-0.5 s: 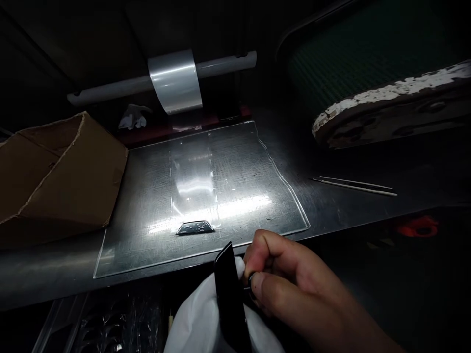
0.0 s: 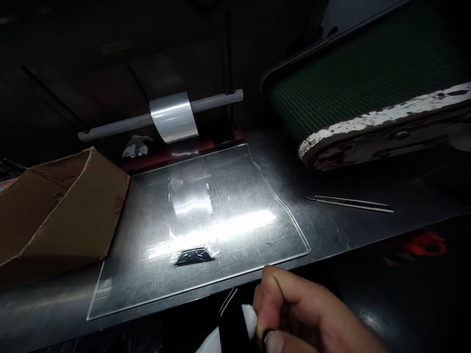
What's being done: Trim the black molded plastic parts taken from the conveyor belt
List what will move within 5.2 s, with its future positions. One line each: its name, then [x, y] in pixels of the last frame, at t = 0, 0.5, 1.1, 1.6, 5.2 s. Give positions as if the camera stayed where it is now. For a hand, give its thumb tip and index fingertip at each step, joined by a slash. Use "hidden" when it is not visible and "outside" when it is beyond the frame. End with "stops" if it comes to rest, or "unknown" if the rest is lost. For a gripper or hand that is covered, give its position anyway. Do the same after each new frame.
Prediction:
glossy black trapezoid plastic part: [231, 347] [235, 351] outside outside hidden

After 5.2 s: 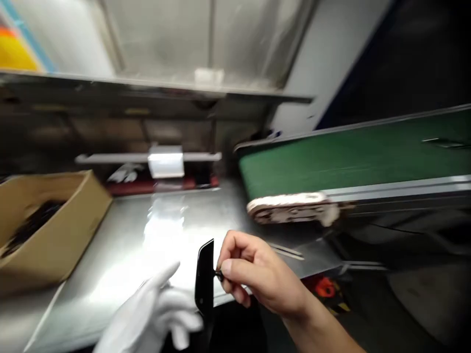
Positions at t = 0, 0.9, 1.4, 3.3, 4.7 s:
glossy black trapezoid plastic part: [205, 278] outside [177, 345] [172, 338] [169, 345]
right hand: [220, 261]/[227, 261] [174, 344]/[179, 345] [187, 323]/[194, 332] [184, 314]/[191, 325] [181, 322]/[189, 335]

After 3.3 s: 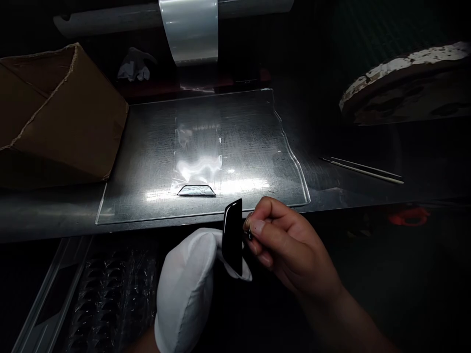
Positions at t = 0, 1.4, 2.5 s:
glossy black trapezoid plastic part: [233, 237] [229, 242] [216, 257]
right hand: [248, 218]/[255, 230] [246, 226]/[255, 239] [233, 250]/[239, 255]

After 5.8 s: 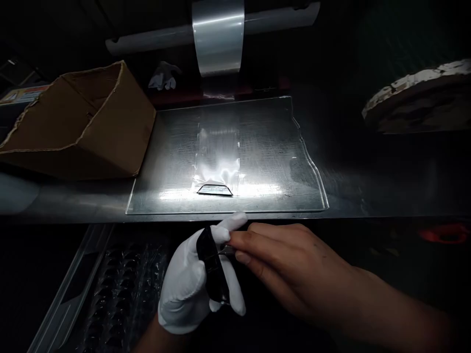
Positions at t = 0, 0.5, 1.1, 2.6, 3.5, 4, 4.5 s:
glossy black trapezoid plastic part: [213, 266] [226, 268] [219, 262] [233, 263] [235, 267] [237, 266] [224, 244]
cream utility knife with black end: [234, 249] [251, 255] [249, 261] [251, 234] [262, 237] [260, 234] hidden
left hand: [200, 259]/[227, 232] [219, 259]/[246, 233] [207, 253]/[233, 235] [258, 267]/[257, 262] [246, 266]/[252, 255] [253, 266]/[253, 255] [222, 238]/[232, 226]
right hand: [240, 260]/[219, 244] [256, 264]/[242, 262] [258, 276]/[232, 259] [262, 242]/[245, 228] [265, 242]/[252, 232] [265, 238]/[253, 229] unknown

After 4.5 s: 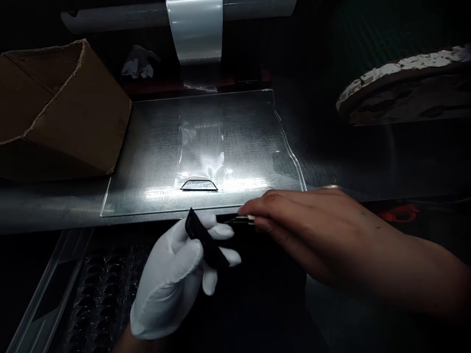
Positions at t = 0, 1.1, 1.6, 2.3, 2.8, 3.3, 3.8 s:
glossy black trapezoid plastic part: [206, 240] [197, 230] [202, 233] [193, 234] [195, 233] [195, 240] [186, 238]
cream utility knife with black end: hidden [234, 242] [237, 245] [238, 246] [233, 245] [235, 249] [294, 177]
left hand: [203, 235]/[214, 221] [202, 219]/[206, 212] [208, 221]/[208, 214] [192, 221]/[199, 213] [201, 221]/[204, 213] [215, 232]/[204, 219] [179, 234]/[188, 216]

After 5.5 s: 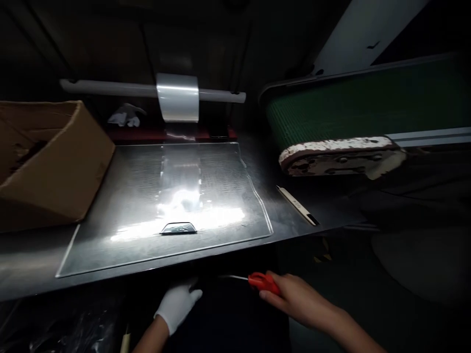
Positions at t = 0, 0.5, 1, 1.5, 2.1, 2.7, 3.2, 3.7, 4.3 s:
glossy black trapezoid plastic part: [201, 286] [217, 291] [248, 300] [198, 293] [147, 297] [177, 214] [171, 211] stops
cream utility knife with black end: [297, 206] [297, 206] [297, 206] [297, 206] [297, 206] [297, 206] [297, 206] [291, 196] [294, 203]
red air blow gun: [263, 283] [276, 293] [359, 256] [330, 240] [330, 240] [330, 240] [330, 240] hidden hidden
left hand: [199, 284]/[197, 279] [194, 267]/[193, 264] [237, 301]/[234, 281] [184, 299]/[188, 271] [158, 299]/[167, 271] [177, 277]/[182, 252] [182, 251]/[188, 239] [154, 240]/[158, 220] [153, 217]/[153, 203]
right hand: [261, 292]/[268, 293] [273, 303]/[270, 302] [347, 254]/[343, 245] [259, 290]/[251, 281] [180, 303]/[179, 303] [194, 222]/[196, 223] [186, 208]/[190, 212] [270, 199]/[270, 198] [295, 204]/[295, 202]

